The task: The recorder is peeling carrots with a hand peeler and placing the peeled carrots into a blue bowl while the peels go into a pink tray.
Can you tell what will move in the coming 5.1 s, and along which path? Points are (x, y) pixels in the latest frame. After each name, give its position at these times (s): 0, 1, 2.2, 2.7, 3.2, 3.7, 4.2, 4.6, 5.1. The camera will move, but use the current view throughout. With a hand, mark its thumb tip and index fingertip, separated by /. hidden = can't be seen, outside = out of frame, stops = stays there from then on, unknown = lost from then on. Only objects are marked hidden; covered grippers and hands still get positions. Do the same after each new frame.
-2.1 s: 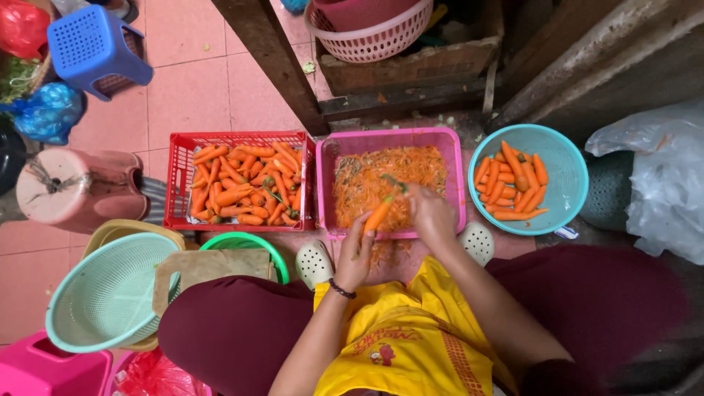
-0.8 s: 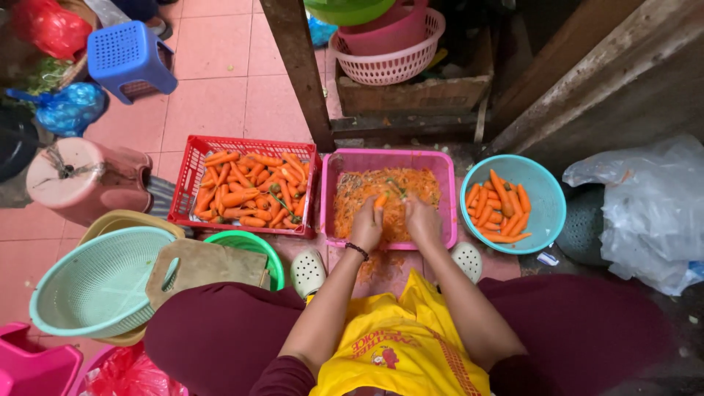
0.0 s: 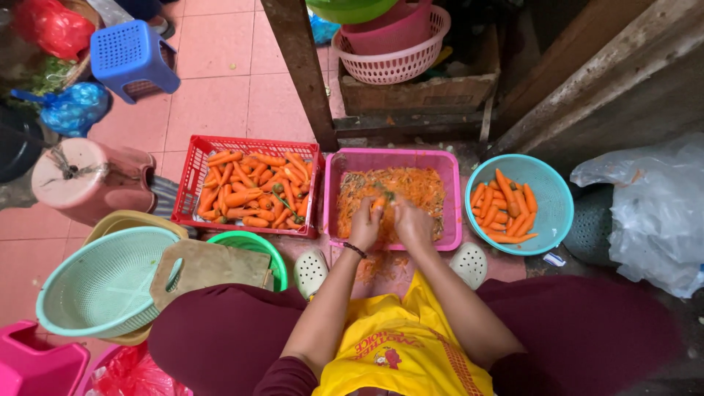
green-handled peeler: (386, 194) (380, 199) (407, 187) (413, 192) (453, 187) (386, 200) (391, 203) (320, 207) (301, 207)
slender carrot: (377, 205) (374, 210) (377, 210) (381, 214) (421, 199) (484, 159) hidden hidden hidden
left hand: (379, 209)/(379, 200) (368, 204)/(375, 208) (375, 212)/(377, 213) (380, 214)/(385, 218) (395, 217)/(393, 218) (389, 218)/(389, 217) (374, 214)/(369, 210) (299, 199)/(298, 206) (265, 191)/(267, 193)
right hand: (396, 207)/(398, 206) (389, 212)/(388, 206) (393, 196)/(398, 204) (402, 206)/(411, 210) (440, 187)/(445, 185) (388, 210)/(399, 211) (385, 215)/(388, 214) (316, 221)/(316, 216) (299, 216)/(301, 213)

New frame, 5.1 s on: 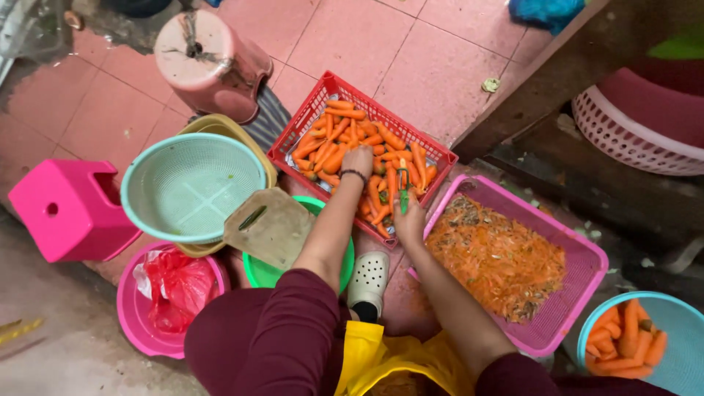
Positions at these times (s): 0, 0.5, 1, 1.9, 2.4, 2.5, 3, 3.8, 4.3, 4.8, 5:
green-handled peeler: (403, 194) (404, 195) (418, 183) (411, 192) (454, 190) (463, 196) (481, 234) (468, 229) (476, 226) (513, 223) (538, 234)
thin carrot: hidden hidden hidden hidden (414, 188) (426, 197) (405, 169) hidden hidden hidden hidden
thick carrot: hidden hidden hidden hidden hidden hidden hidden hidden (400, 174) (471, 213) (495, 244)
left hand: (371, 153)/(370, 154) (385, 152)/(384, 146) (378, 143)/(381, 146) (383, 151)/(381, 149) (413, 195)/(402, 182) (429, 209)/(422, 196) (415, 182)/(398, 174) (409, 169)/(403, 163) (423, 166)/(405, 150) (461, 217)/(473, 207) (494, 253)/(496, 239)
right hand: (397, 202)/(399, 198) (397, 201)/(398, 198) (401, 189)/(402, 185) (404, 200)/(403, 195) (441, 188)/(438, 188) (444, 194)/(445, 195) (464, 240)/(464, 235) (453, 240)/(453, 234) (462, 233)/(461, 227) (497, 224)/(489, 223) (514, 234)/(512, 238)

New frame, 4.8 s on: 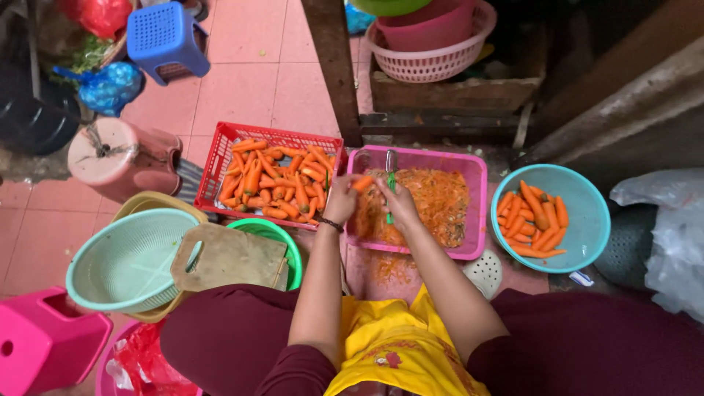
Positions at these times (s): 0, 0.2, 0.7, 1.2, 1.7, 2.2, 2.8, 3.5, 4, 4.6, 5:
green-handled peeler: (391, 175) (413, 176) (451, 193) (456, 194) (426, 202) (441, 199) (398, 215) (413, 210) (423, 201) (430, 198) (414, 200)
thick carrot: (362, 184) (388, 198) (428, 213) (433, 211) (420, 208) (409, 206) (392, 199) (397, 204) stops
left hand: (355, 190)/(361, 179) (391, 206)/(388, 195) (428, 217)/(425, 212) (437, 213)/(432, 213) (415, 205)/(418, 216) (404, 197)/(409, 200) (386, 192)/(392, 193) (391, 193)/(393, 194) (396, 198)/(398, 190) (393, 192)/(401, 194) (396, 191)/(399, 190)
right hand: (378, 181)/(376, 184) (396, 184)/(398, 188) (439, 200)/(442, 210) (445, 200)/(446, 214) (418, 208)/(429, 212) (425, 205)/(434, 213) (405, 226)/(406, 219) (418, 220)/(418, 213) (427, 213)/(427, 207) (430, 208)/(430, 205) (421, 212)/(421, 206)

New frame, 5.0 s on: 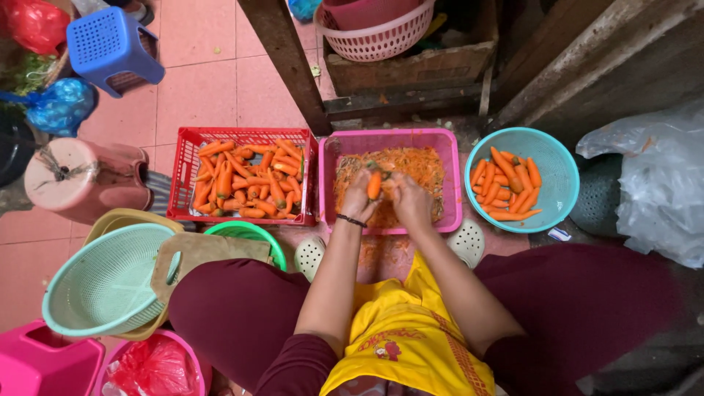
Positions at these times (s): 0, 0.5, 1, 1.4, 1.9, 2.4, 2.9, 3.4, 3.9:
green-handled peeler: (384, 174) (379, 179) (372, 184) (371, 192) (388, 181) (393, 174) (365, 190) (389, 170) (400, 167)
thick carrot: (374, 185) (370, 185) (364, 179) (361, 179) (368, 182) (370, 180) (362, 172) (369, 179) (374, 182)
left hand: (367, 168)/(371, 167) (361, 168)/(367, 166) (357, 168)/(364, 171) (355, 168)/(360, 169) (361, 169)/(364, 164) (361, 164)/(371, 166) (354, 162)/(362, 155) (362, 172)/(366, 163) (363, 165)/(375, 167)
right hand: (392, 185)/(393, 179) (384, 187)/(387, 183) (379, 192)/(382, 189) (378, 194)/(380, 191) (390, 187)/(392, 183) (398, 184)/(398, 180) (370, 196)/(374, 193) (395, 183)/(396, 181) (402, 176)/(404, 174)

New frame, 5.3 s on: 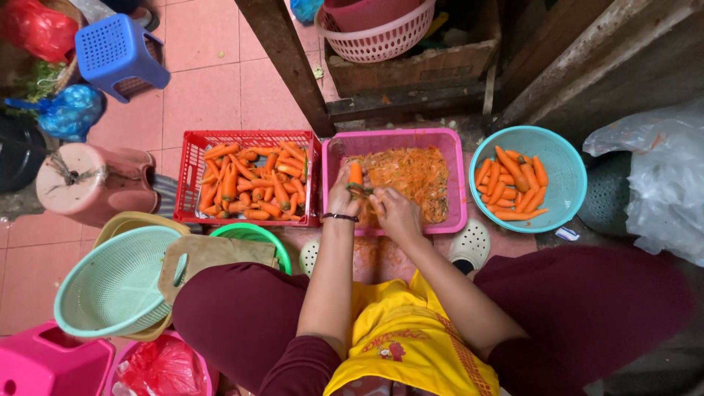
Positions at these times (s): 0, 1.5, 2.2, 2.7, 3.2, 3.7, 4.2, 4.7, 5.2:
green-handled peeler: (364, 191) (383, 175) (361, 192) (377, 180) (382, 175) (387, 172) (385, 168) (369, 183) (385, 169)
thick carrot: (355, 177) (362, 180) (352, 177) (364, 182) (366, 185) (369, 186) (373, 188) (360, 189) (362, 180)
left hand: (348, 166)/(353, 162) (356, 169)/(358, 169) (343, 164)/(353, 166) (357, 167)/(365, 170) (360, 169)/(368, 168) (365, 172)/(369, 171) (367, 172)/(370, 170) (352, 168)/(355, 171) (352, 162)/(364, 167)
right hand: (373, 198)/(377, 196) (393, 187)/(395, 185) (373, 200)/(375, 194) (395, 200)/(391, 187) (393, 196)/(392, 182) (397, 191)/(394, 178) (396, 187)/(394, 175) (387, 197)/(386, 189) (399, 196)/(394, 180)

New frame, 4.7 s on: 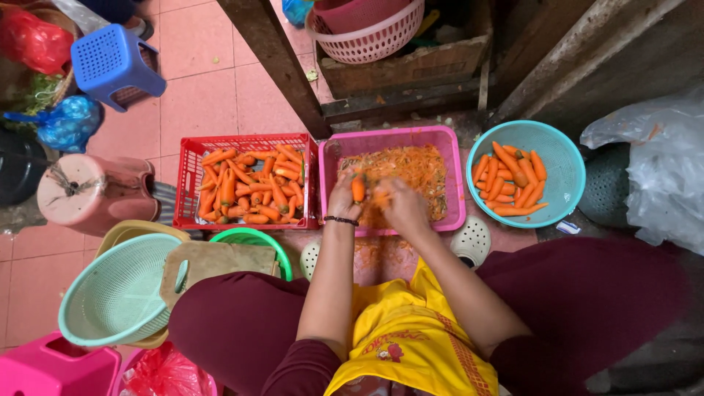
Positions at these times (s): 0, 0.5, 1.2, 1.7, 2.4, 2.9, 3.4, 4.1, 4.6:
green-handled peeler: (366, 181) (381, 168) (356, 193) (356, 195) (362, 182) (358, 189) (376, 171) (375, 171) (398, 174)
thick carrot: (357, 188) (360, 179) (352, 180) (354, 182) (358, 188) (350, 180) (369, 189) (363, 187) (374, 191)
left hand: (350, 168)/(353, 170) (348, 161)/(360, 166) (345, 170)/(351, 170) (347, 169)/(354, 170) (350, 168)/(353, 170) (338, 169)/(343, 171) (362, 173)/(367, 175) (353, 174)/(361, 173) (367, 185)/(372, 180)
right hand: (385, 195)/(383, 187) (397, 194)/(391, 178) (375, 205)/(373, 196) (371, 200)/(370, 195) (377, 197)/(376, 189) (374, 204)/(372, 197) (392, 189)/(392, 177) (384, 182)/(387, 176) (396, 187)/(404, 190)

